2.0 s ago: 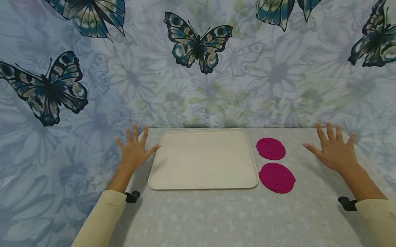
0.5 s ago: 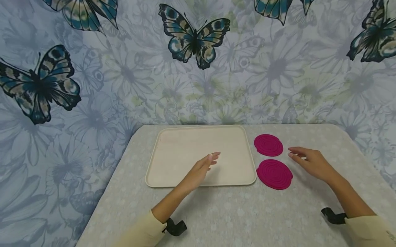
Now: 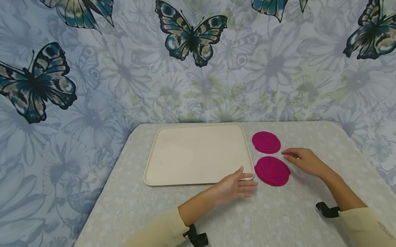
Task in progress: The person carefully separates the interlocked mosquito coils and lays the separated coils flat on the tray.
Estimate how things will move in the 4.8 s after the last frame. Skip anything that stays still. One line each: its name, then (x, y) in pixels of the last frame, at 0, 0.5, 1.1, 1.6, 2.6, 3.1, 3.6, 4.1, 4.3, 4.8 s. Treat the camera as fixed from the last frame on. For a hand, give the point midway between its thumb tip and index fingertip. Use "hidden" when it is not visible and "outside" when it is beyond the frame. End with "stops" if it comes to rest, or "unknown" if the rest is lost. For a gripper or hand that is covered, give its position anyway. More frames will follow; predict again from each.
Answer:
pink spiral mosquito coil: (272, 171) (272, 171) (273, 172) (276, 170) (257, 161) (233, 154) (217, 149) stops
pink spiral mosquito coil: (272, 171) (272, 171) (273, 172) (276, 170) (257, 161) (233, 154) (217, 149) stops
left hand: (244, 172) (253, 179) (255, 178) (256, 178) (231, 167) (216, 156) (210, 150) stops
right hand: (278, 155) (274, 158) (273, 158) (276, 157) (262, 147) (241, 143) (225, 141) (220, 147) stops

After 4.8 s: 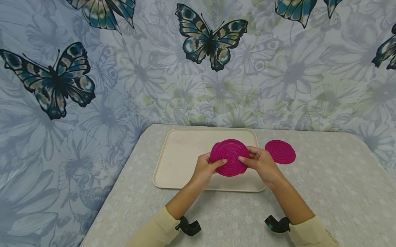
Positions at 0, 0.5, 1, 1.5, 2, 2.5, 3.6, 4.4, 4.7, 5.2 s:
left hand: (220, 157) (221, 156) (220, 156) (220, 155) (221, 156) (220, 155) (214, 151) stops

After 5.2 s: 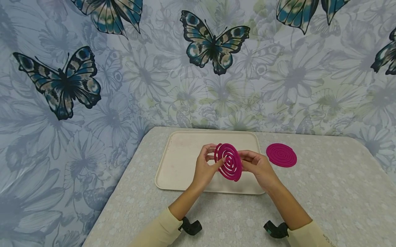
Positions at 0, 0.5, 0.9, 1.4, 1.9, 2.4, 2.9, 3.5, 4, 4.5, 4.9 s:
pink spiral mosquito coil: (228, 162) (230, 162) (230, 162) (230, 161) (228, 163) (228, 163) (228, 164) (225, 163) (224, 163) (219, 159) (217, 158)
pink spiral mosquito coil: (230, 162) (232, 162) (232, 162) (232, 161) (231, 163) (232, 163) (231, 164) (234, 162) (237, 162) (240, 163) (241, 167)
left hand: (216, 152) (217, 152) (217, 152) (224, 159) (221, 160) (221, 160) (220, 160) (220, 159) (219, 159) (216, 156) (215, 154)
right hand: (232, 157) (233, 155) (232, 156) (231, 156) (230, 157) (230, 157) (229, 159) (232, 156) (237, 155) (241, 152) (240, 156)

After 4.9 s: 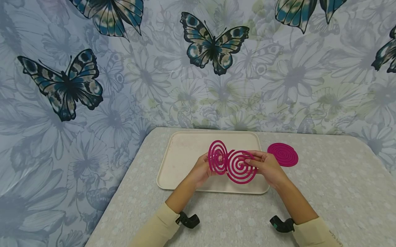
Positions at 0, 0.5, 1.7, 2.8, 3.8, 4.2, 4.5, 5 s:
pink spiral mosquito coil: (218, 158) (217, 156) (200, 152) (187, 146) (187, 147) stops
pink spiral mosquito coil: (242, 167) (243, 167) (239, 158) (220, 148) stops
left hand: (216, 154) (214, 156) (194, 150) (180, 145) (170, 135) (177, 134) (192, 135) (225, 142)
right hand: (240, 156) (242, 157) (239, 148) (220, 142) (223, 137) (229, 138) (239, 138) (263, 138)

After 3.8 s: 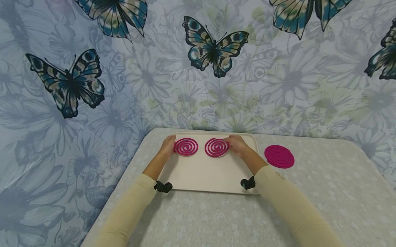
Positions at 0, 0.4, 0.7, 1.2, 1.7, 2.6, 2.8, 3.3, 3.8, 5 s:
interlocked pair of pink mosquito coils: (279, 156) (279, 156) (279, 156) (279, 156) (279, 156) (284, 156) (286, 156) (288, 158) (290, 154) (246, 166)
left hand: (170, 135) (176, 134) (191, 136) (224, 143) (252, 151) (260, 154) (260, 152) (261, 153) (259, 153) (225, 159)
right hand: (222, 138) (227, 139) (237, 139) (260, 139) (282, 141) (283, 143) (283, 144) (287, 147) (288, 141) (249, 152)

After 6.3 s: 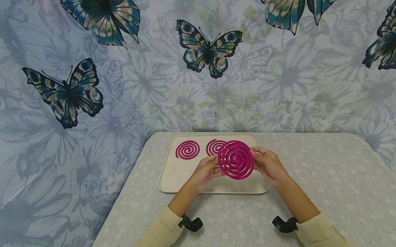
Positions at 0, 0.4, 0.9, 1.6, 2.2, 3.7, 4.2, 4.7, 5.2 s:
interlocked pair of pink mosquito coils: (236, 160) (236, 161) (237, 162) (237, 163) (234, 166) (236, 163) (234, 162) (235, 166) (235, 168)
left hand: (218, 157) (219, 160) (219, 161) (221, 162) (222, 164) (220, 160) (220, 161) (223, 166) (224, 166)
right hand: (245, 151) (245, 151) (240, 157) (238, 159) (236, 162) (237, 158) (240, 154) (236, 161) (234, 162)

